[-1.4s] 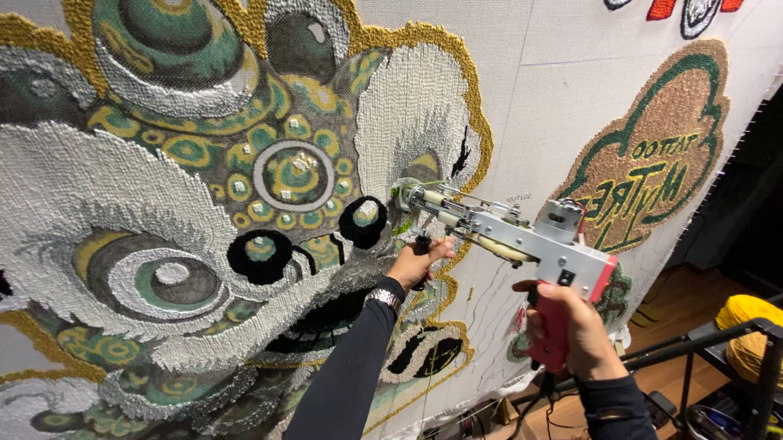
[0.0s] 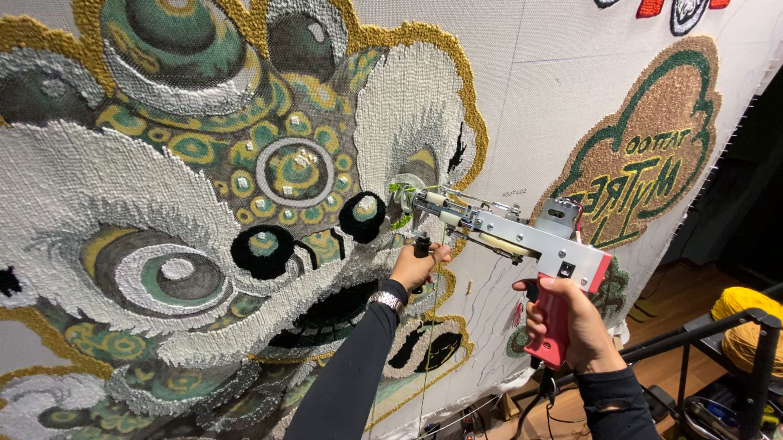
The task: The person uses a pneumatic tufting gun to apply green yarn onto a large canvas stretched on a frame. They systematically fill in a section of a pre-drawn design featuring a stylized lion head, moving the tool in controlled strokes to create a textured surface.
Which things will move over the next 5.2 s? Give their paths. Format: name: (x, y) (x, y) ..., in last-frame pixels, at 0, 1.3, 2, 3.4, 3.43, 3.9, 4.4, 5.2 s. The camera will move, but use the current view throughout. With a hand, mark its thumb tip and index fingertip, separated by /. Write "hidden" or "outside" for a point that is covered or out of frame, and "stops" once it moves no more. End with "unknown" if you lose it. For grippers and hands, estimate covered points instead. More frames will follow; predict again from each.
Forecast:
silver tufting gun with red handle: (516, 237) (482, 229) (497, 234) (519, 228) (519, 228) (493, 219) (481, 224) (492, 226)
green yarn strand: (429, 342) (414, 327) (417, 331) (439, 337) (439, 336) (425, 331) stops
left hand: (445, 247)/(443, 251) (419, 228)/(417, 228) (433, 233)/(430, 223) (449, 247)/(450, 251) (449, 246)/(449, 249) (431, 234)/(432, 235) (420, 225)/(424, 224) (426, 224)/(424, 225)
right hand: (548, 282)/(516, 286) (481, 271)/(475, 282) (500, 278)/(487, 281) (550, 271)/(522, 281) (549, 271)/(520, 280) (504, 258)/(493, 268) (487, 264)/(482, 278) (496, 267)/(489, 274)

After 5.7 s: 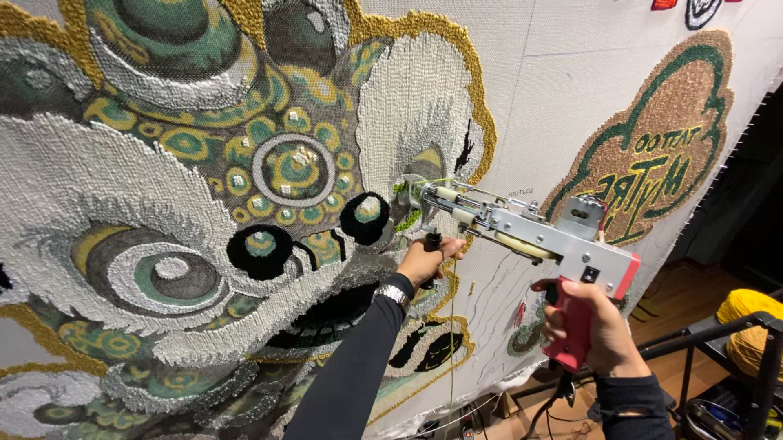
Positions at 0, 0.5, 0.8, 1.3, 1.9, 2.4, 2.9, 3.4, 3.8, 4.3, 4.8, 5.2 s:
silver tufting gun with red handle: (536, 236) (534, 232) (531, 232) (520, 220) (493, 224) (498, 225) (512, 227) (543, 237) (542, 238) (533, 232) (499, 224) (494, 227)
green yarn strand: (451, 342) (450, 340) (445, 342) (443, 343) (429, 333) (425, 328) (428, 330) (448, 341) (450, 339) (442, 339) (428, 329) (420, 326)
left hand: (459, 243)/(461, 245) (458, 244)/(458, 247) (454, 247)/(454, 250) (450, 237)/(447, 240) (433, 225)/(431, 227) (432, 224)/(431, 225) (442, 235)/(443, 222) (465, 250)/(459, 252) (466, 246)/(462, 250) (462, 243)/(458, 248) (436, 230)/(434, 231) (425, 222)/(423, 226)
right hand: (569, 283)/(556, 296) (572, 283)/(537, 288) (564, 278)/(531, 284) (550, 265)/(520, 274) (506, 268)/(502, 281) (507, 269)/(503, 279) (527, 272)/(511, 274) (576, 287)/(547, 288) (577, 286)/(546, 292) (568, 280)/(535, 285) (511, 265)/(499, 272) (499, 268)/(489, 279)

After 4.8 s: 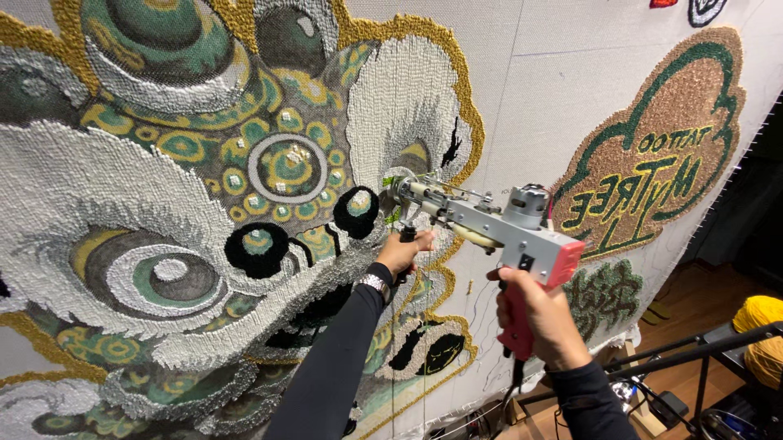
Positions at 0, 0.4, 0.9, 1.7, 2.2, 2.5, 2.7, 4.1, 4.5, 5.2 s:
silver tufting gun with red handle: (495, 229) (490, 232) (490, 231) (536, 244) (558, 260) (560, 267) (567, 271) (532, 245) (523, 240) (482, 231)
green yarn strand: (426, 336) (417, 333) (416, 331) (443, 343) (471, 324) (475, 328) (476, 329) (443, 349) (436, 349) (425, 337)
left hand: (433, 235)/(431, 235) (421, 227)/(420, 231) (422, 226)/(420, 228) (453, 253)/(462, 248) (450, 238)/(434, 240) (405, 196)/(397, 195) (403, 193)/(396, 196) (455, 261)/(454, 267) (450, 259)/(448, 264) (426, 228)/(427, 231)
right hand: (506, 272)/(495, 279) (494, 275)/(485, 287) (495, 274)/(485, 285) (564, 297)/(533, 297) (588, 320)/(550, 316) (591, 326)/(553, 319) (596, 333)/(556, 325) (569, 295)/(532, 299) (557, 287)/(524, 292) (493, 277)/(499, 293)

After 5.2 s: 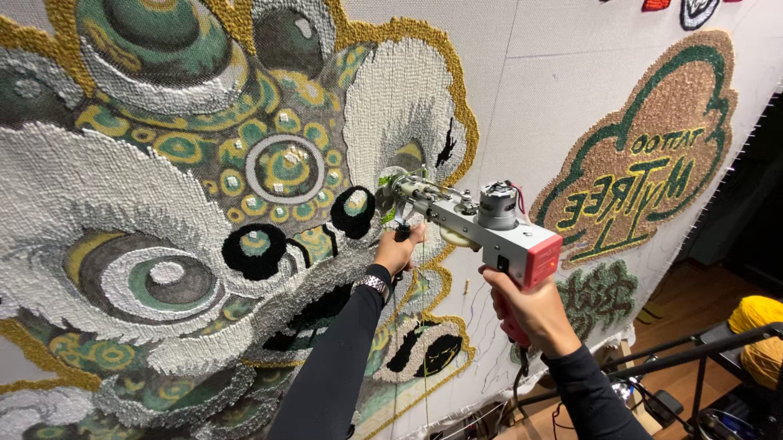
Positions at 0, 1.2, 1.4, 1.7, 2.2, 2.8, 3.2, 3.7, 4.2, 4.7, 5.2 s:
silver tufting gun with red handle: (477, 230) (503, 234) (527, 241) (543, 249) (522, 240) (505, 229) (484, 229) (486, 228) (498, 232) (533, 246) (543, 254)
green yarn strand: (422, 336) (424, 334) (436, 342) (456, 349) (439, 349) (435, 339) (427, 327) (425, 323) (437, 325) (453, 343) (453, 345)
left hand: (421, 229)/(423, 231) (437, 237)/(436, 227) (451, 244)/(454, 244) (464, 255)/(462, 262) (450, 252)/(449, 257) (444, 239)/(440, 239) (431, 230)/(427, 232) (429, 223)/(427, 224) (435, 229)/(435, 228) (462, 249)/(456, 252) (466, 254)/(464, 258)
right hand: (489, 274)/(495, 289) (523, 280)/(514, 282) (554, 288)/(529, 290) (573, 300)/(543, 301) (555, 288)/(524, 293) (526, 272)/(516, 280) (492, 267)/(486, 276) (495, 265)/(488, 273) (512, 271)/(503, 276) (561, 296)/(533, 298) (574, 309)/(547, 306)

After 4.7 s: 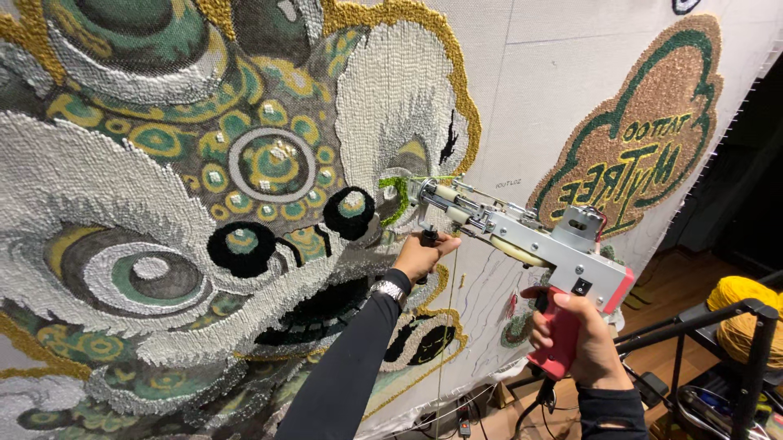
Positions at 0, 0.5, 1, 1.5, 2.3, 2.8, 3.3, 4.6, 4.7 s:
silver tufting gun with red handle: (532, 242) (543, 251) (530, 240) (518, 230) (482, 230) (474, 229) stops
green yarn strand: (447, 340) (446, 343) (440, 341) (438, 338) (409, 320) (408, 318) (413, 317) stops
left hand: (457, 243)/(452, 245) (462, 249)/(460, 252) (452, 246)/(457, 250) (451, 241)/(449, 246) (414, 218)/(413, 220) (415, 214)/(417, 218) (419, 210)/(424, 213) stops
right hand: (561, 297)/(531, 297) (575, 313)/(546, 307) (566, 294)/(532, 297) (552, 281)/(517, 285) (485, 277)/(478, 286) (483, 274)/(486, 287) (484, 280)/(486, 274) (509, 279)/(520, 256) (514, 280)/(520, 255)

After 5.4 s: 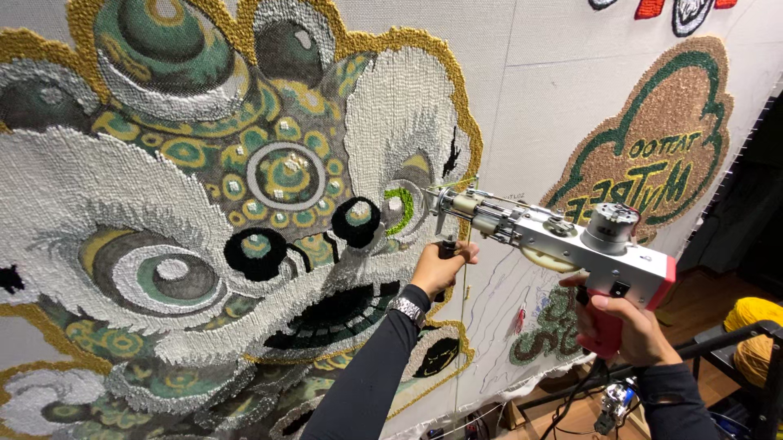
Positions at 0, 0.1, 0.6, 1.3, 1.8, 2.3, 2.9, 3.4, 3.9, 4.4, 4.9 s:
silver tufting gun with red handle: (563, 244) (561, 244) (518, 270) (541, 323) (560, 341) (499, 320) (417, 324) (395, 308) (227, 330) (156, 374) (189, 405)
green yarn strand: (461, 342) (462, 345) (434, 371) (459, 416) (480, 415) (440, 415) (357, 434) (340, 434) outside (532, 345) (422, 252)
left hand: (473, 250)/(472, 254) (471, 251)/(470, 254) (434, 292)/(442, 282) (461, 330)/(461, 328) (485, 336)/(478, 340) (434, 345)/(440, 350) (352, 365)/(355, 389) (327, 365)/(342, 360) (158, 377)/(173, 382) outside/(108, 431) outside
right hand: (596, 299)/(565, 280) (593, 298)/(561, 283) (589, 295)/(537, 305) (597, 341)/(579, 311) (601, 364)/(598, 345) (558, 361)/(544, 365) (474, 367)/(479, 391) outside/(356, 416) outside (620, 181)/(566, 193) (442, 151)/(468, 165)

